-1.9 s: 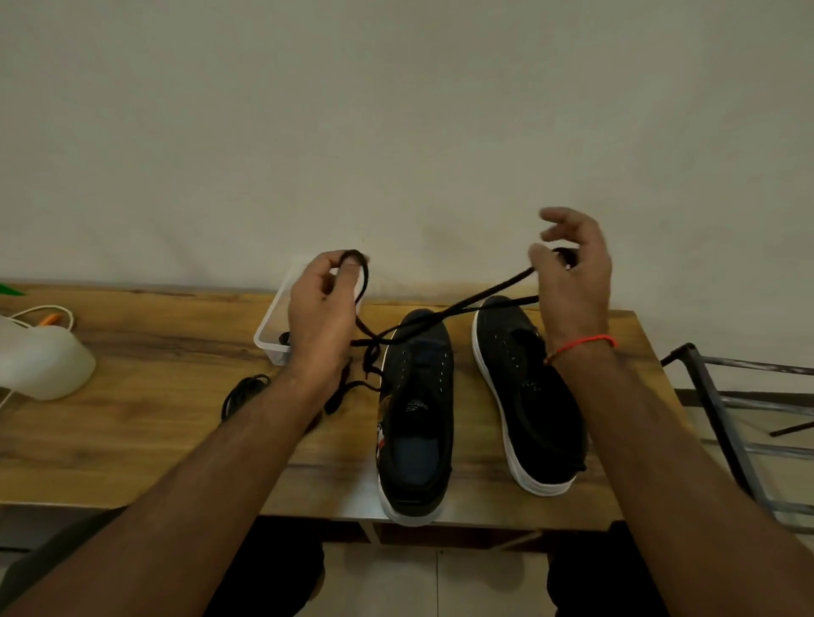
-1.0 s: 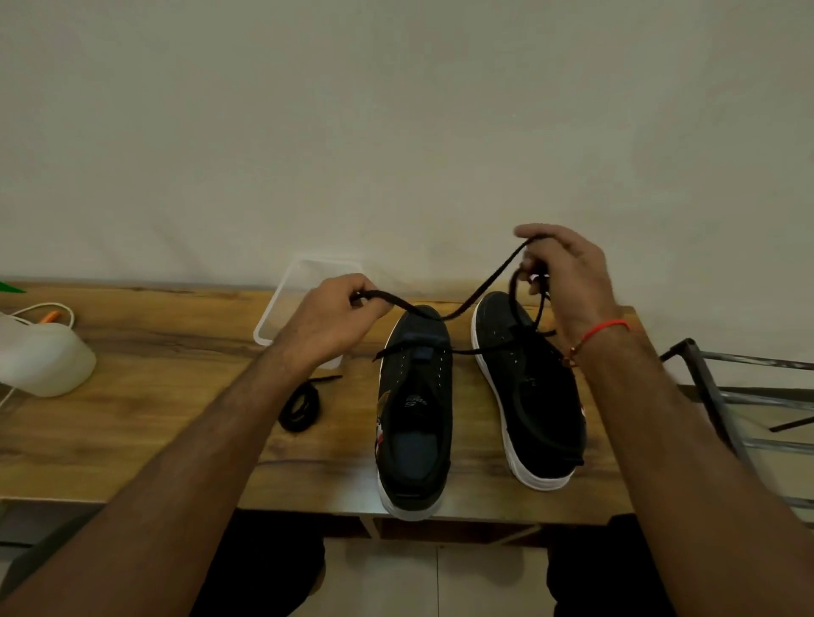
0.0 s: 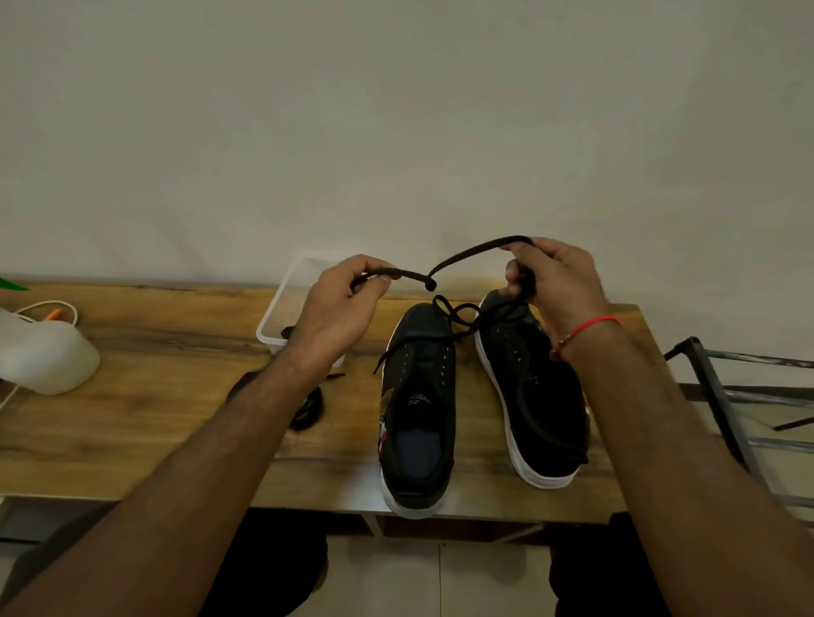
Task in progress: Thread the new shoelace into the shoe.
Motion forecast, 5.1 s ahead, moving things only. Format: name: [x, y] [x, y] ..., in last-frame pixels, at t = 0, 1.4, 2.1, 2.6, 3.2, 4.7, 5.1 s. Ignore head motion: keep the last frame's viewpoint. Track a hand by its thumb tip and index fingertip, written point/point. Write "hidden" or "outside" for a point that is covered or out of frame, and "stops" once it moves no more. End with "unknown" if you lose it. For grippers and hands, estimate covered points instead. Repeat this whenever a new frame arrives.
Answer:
flat black shoelace: [452, 267] [431, 306] [434, 296] [404, 331] [400, 334] [379, 341] [389, 337]
left hand: [384, 270]/[400, 271] [416, 321]/[402, 286] [410, 345]/[405, 343] [388, 358]/[405, 356] [386, 363]/[407, 359] [313, 269]/[324, 268] [376, 313]/[381, 326]
right hand: [514, 247]/[501, 248] [438, 299]/[439, 304] [448, 299]/[422, 291] [430, 327]/[414, 326] [408, 346]/[413, 332] [405, 346]/[399, 340] [404, 353]/[397, 343]

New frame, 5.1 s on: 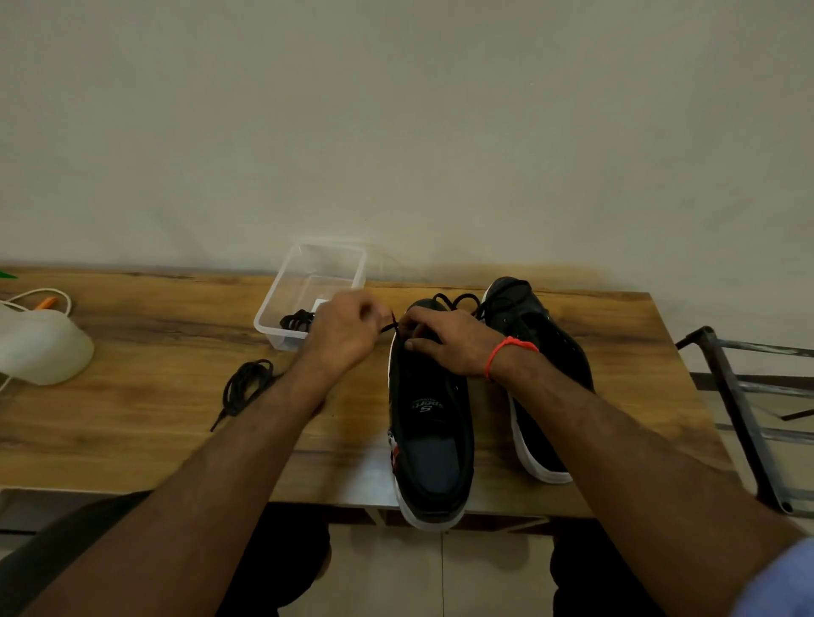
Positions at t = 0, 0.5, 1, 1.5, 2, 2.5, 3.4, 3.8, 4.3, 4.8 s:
flat black shoelace: [392, 327] [398, 330] [378, 303] [396, 327] [391, 326] [398, 326] [392, 332] [392, 319] [429, 312] [414, 316]
left hand: [379, 303]/[384, 316] [402, 311]/[374, 307] [290, 220]/[319, 229] [388, 336]/[372, 339] [384, 297]/[374, 305] [388, 318]/[367, 332] [380, 267]/[422, 275] [338, 266]/[364, 248] [447, 327]/[458, 326] [442, 340]/[435, 336]
right hand: [408, 344]/[401, 333] [410, 341]/[404, 331] [411, 336]/[405, 329] [429, 326]/[427, 314] [420, 338]/[409, 319] [436, 318]/[434, 311] [419, 292]/[400, 294] [423, 348]/[449, 325] [454, 361]/[448, 341] [465, 368]/[449, 344]

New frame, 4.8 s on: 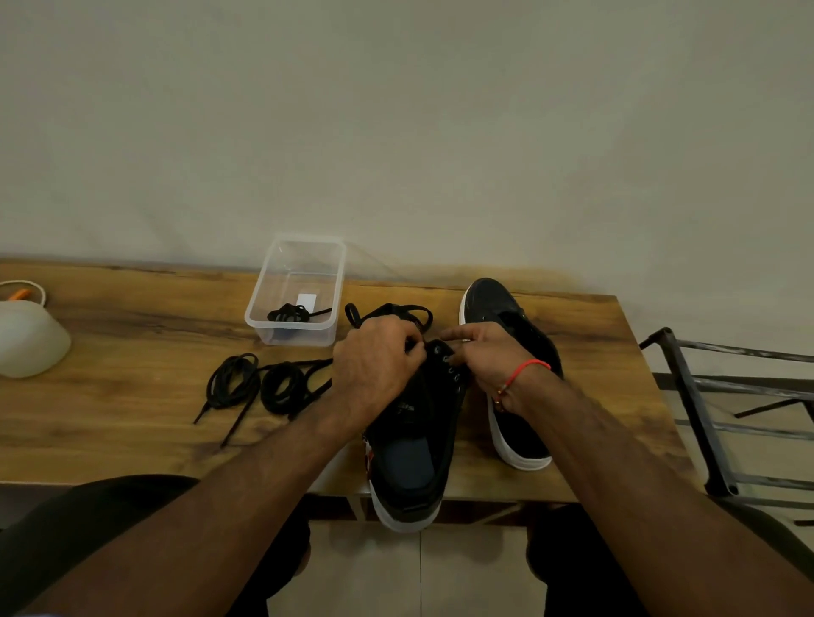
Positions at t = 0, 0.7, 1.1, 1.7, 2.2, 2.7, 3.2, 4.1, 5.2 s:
flat black shoelace: [401, 313] [396, 315] [437, 337] [430, 344] [443, 343] [414, 329] [412, 351] [440, 361] [399, 316]
black sneaker with white sole: [415, 422] [398, 428] [400, 421] [406, 414] [405, 414] [404, 414] [404, 414] [420, 426] [406, 380]
left hand: [428, 336]/[421, 333] [427, 345]/[422, 338] [405, 368]/[393, 305] [397, 363]/[385, 330] [410, 346]/[392, 340] [387, 310]/[379, 320] [381, 273]/[378, 289] [375, 206]/[376, 218] [387, 175]/[397, 176]
right hand: [449, 364]/[434, 341] [440, 359]/[423, 351] [481, 300]/[477, 298] [457, 352]/[456, 341] [503, 282]/[499, 283] [441, 347]/[450, 342] [441, 353]/[445, 342] [509, 216]/[505, 244] [472, 173]/[471, 210]

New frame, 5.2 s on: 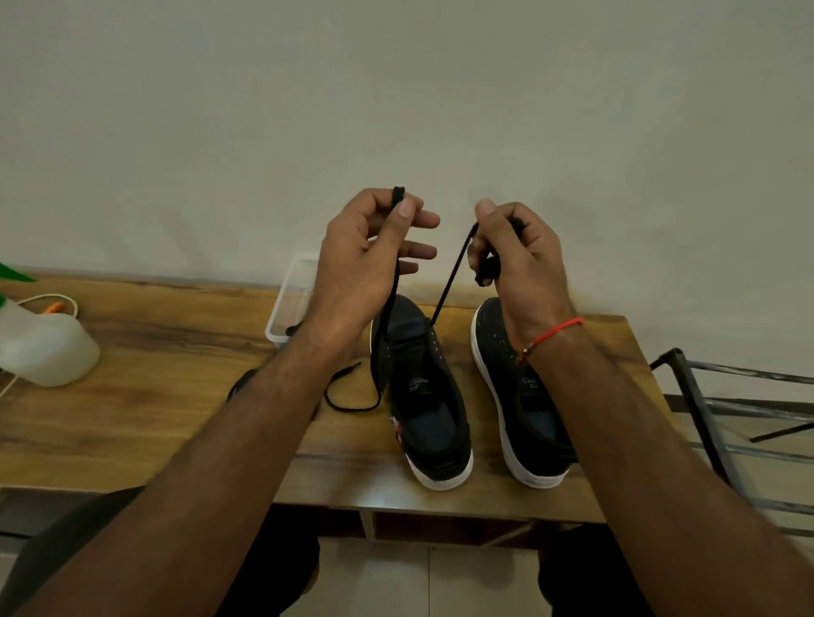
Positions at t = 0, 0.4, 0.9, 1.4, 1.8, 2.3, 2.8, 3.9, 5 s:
flat black shoelace: [413, 333] [420, 332] [422, 274] [434, 179] [446, 100] [452, 47] [423, 208] [427, 339] [400, 332]
black sneaker with white sole: [421, 393] [427, 397] [447, 424] [447, 424] [447, 424] [447, 424] [447, 424] [437, 388] [464, 427]
left hand: [405, 205]/[414, 204] [409, 185]/[428, 188] [426, 73]/[455, 79] outside outside unknown
right hand: [482, 202]/[482, 236] [461, 209]/[454, 244] [515, 58]/[491, 136] outside outside outside outside/[502, 34] [451, 329]/[461, 342] [508, 249]/[506, 290]

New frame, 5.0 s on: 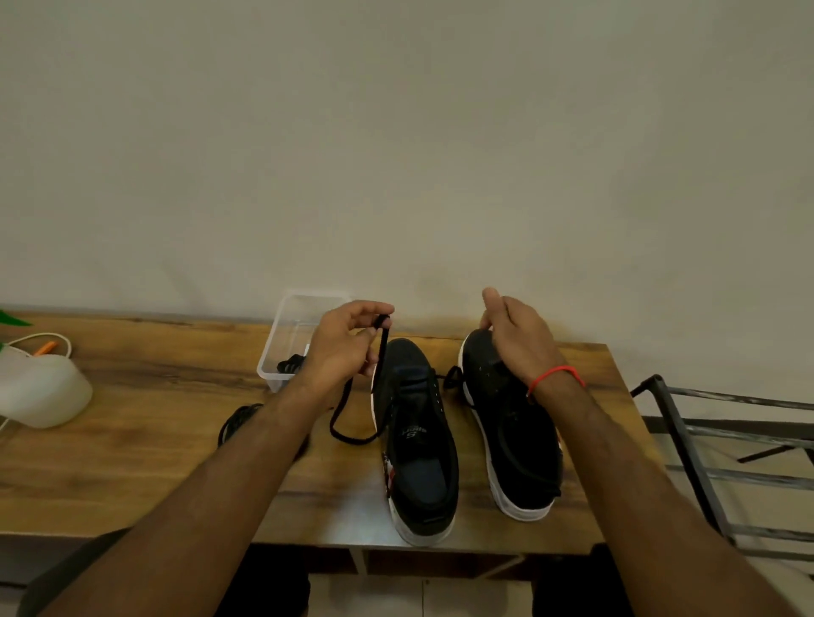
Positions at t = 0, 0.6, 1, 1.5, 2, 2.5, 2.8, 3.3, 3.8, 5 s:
flat black shoelace: [385, 369] [398, 269] [420, 132] [457, 60] [474, 25] [429, 154] [362, 360] [422, 378] [433, 378] [406, 213]
left hand: [369, 329]/[389, 311] [416, 71]/[429, 10] outside unknown
right hand: [485, 289]/[485, 327] outside outside unknown

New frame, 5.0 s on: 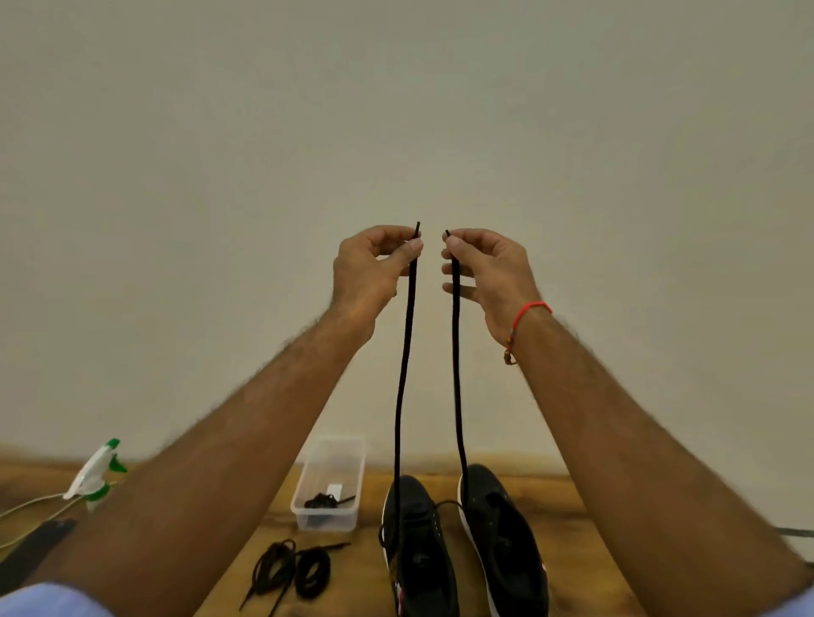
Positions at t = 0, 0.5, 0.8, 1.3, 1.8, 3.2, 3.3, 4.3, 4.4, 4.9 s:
flat black shoelace: [402, 388] [428, 328] [425, 313] [413, 303] [416, 303] [382, 520] [378, 523] [376, 546] stops
black sneaker with white sole: [418, 557] [418, 557] [418, 557] [418, 557] [418, 557] [418, 557] [418, 557] [411, 507] stops
left hand: [419, 238]/[415, 231] [441, 108]/[435, 110] [445, 68]/[441, 72] [434, 47]/[429, 53] [437, 42]/[431, 50] [414, 396]/[413, 397] [412, 446]/[411, 447] [381, 513]/[390, 527] [382, 513]/[391, 525] [386, 508]/[394, 522]
right hand: [449, 243]/[444, 240] [460, 109]/[460, 112] [459, 73]/[461, 78] [446, 48]/[448, 49] [444, 46]/[446, 48] [434, 402]/[433, 402] [436, 438]/[435, 439] [397, 522]/[394, 515] stops

